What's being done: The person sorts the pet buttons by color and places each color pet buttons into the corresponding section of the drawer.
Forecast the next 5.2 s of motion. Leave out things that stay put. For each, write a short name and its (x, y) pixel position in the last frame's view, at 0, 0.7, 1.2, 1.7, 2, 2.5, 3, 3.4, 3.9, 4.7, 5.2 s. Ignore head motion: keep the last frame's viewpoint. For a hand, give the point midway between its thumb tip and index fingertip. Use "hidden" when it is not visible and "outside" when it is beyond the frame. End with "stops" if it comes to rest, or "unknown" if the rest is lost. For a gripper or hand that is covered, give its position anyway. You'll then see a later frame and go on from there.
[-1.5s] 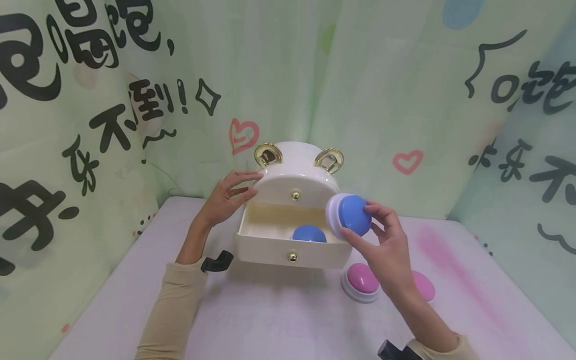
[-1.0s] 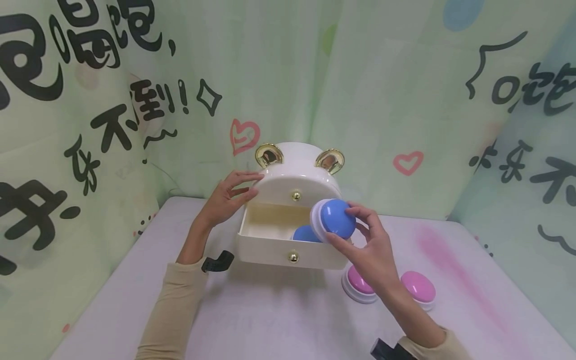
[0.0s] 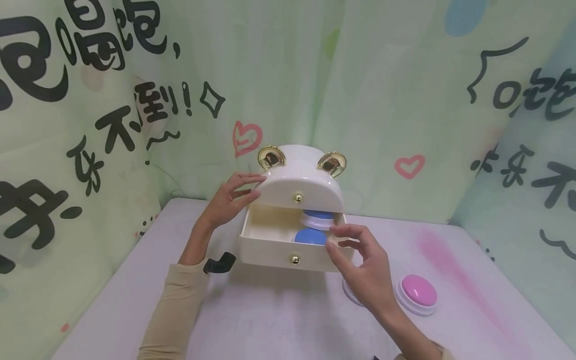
white rectangular drawer with gold knob: (296, 244) (296, 244) (296, 244) (296, 245) (296, 244) (295, 231) (295, 224) stops
right hand: (337, 237) (315, 261) (301, 269) (302, 262) (301, 260) (299, 241) (300, 232) (300, 227) (301, 223) (300, 242) (301, 250)

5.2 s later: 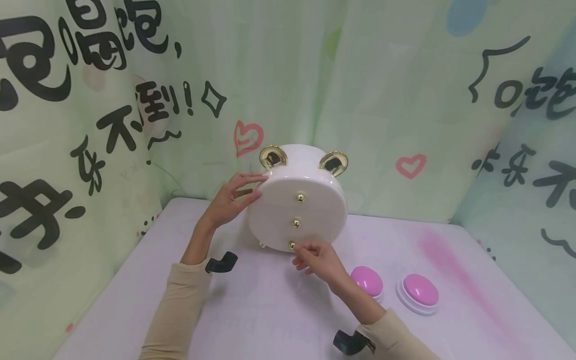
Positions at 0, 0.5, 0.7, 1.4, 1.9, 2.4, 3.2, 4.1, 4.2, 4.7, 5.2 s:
white curved drawer with gold knob: (293, 243) (294, 243) (293, 242) (293, 242) (293, 246) (293, 256) (292, 262) stops
right hand: (302, 249) (301, 251) (300, 248) (296, 245) (296, 253) (294, 271) (295, 283) (308, 291) (313, 288) (334, 270) (365, 251)

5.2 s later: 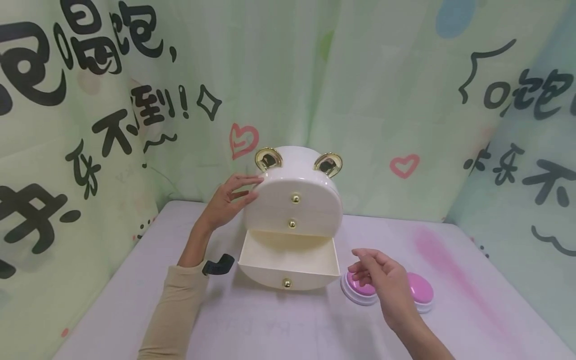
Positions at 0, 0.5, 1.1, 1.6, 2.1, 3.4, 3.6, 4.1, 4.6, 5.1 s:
pink pet button: (359, 286) (359, 286) (359, 286) (359, 284) (360, 283) (362, 261) (361, 259) (350, 252) (336, 249) (324, 254)
right hand: (360, 250) (369, 255) (366, 266) (362, 273) (361, 276) (368, 252) (366, 249) (355, 246) (339, 248) (327, 252)

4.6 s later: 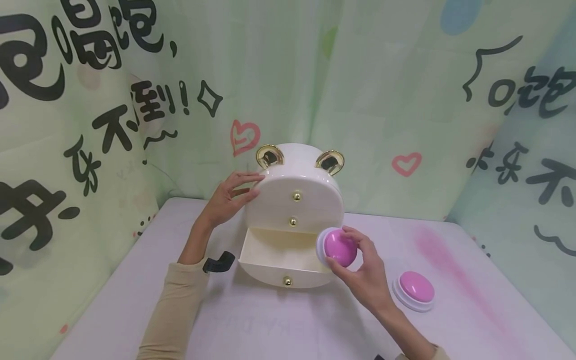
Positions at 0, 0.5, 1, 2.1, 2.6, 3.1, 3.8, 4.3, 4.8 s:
pink pet button: (337, 248) (325, 252) (290, 259) stops
right hand: (341, 246) (328, 251) (332, 253) (363, 251) (380, 249) (396, 254) (409, 269) (411, 273) (414, 273)

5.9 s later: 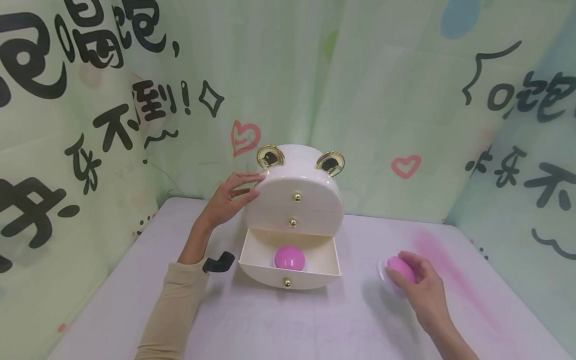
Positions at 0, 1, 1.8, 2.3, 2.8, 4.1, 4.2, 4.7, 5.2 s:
pink pet button: (398, 274) (374, 265) (353, 256) (344, 246) (330, 245) (311, 255) (311, 255) (311, 249) (311, 249)
right hand: (400, 258) (376, 249) (356, 244) (344, 239) (331, 240) (320, 251) (319, 252) (316, 258) (309, 271)

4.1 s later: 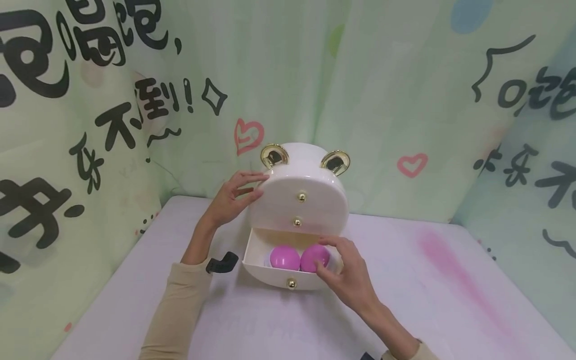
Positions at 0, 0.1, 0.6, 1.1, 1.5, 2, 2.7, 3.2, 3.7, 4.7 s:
white curved drawer with gold knob: (293, 262) (293, 262) (293, 262) (293, 262) (293, 262) (294, 262) (294, 261) (294, 261) (295, 257) (294, 248)
right hand: (325, 251) (324, 252) (321, 259) (313, 272) (304, 284) (300, 292) (298, 288) (296, 284) (297, 278) (297, 260)

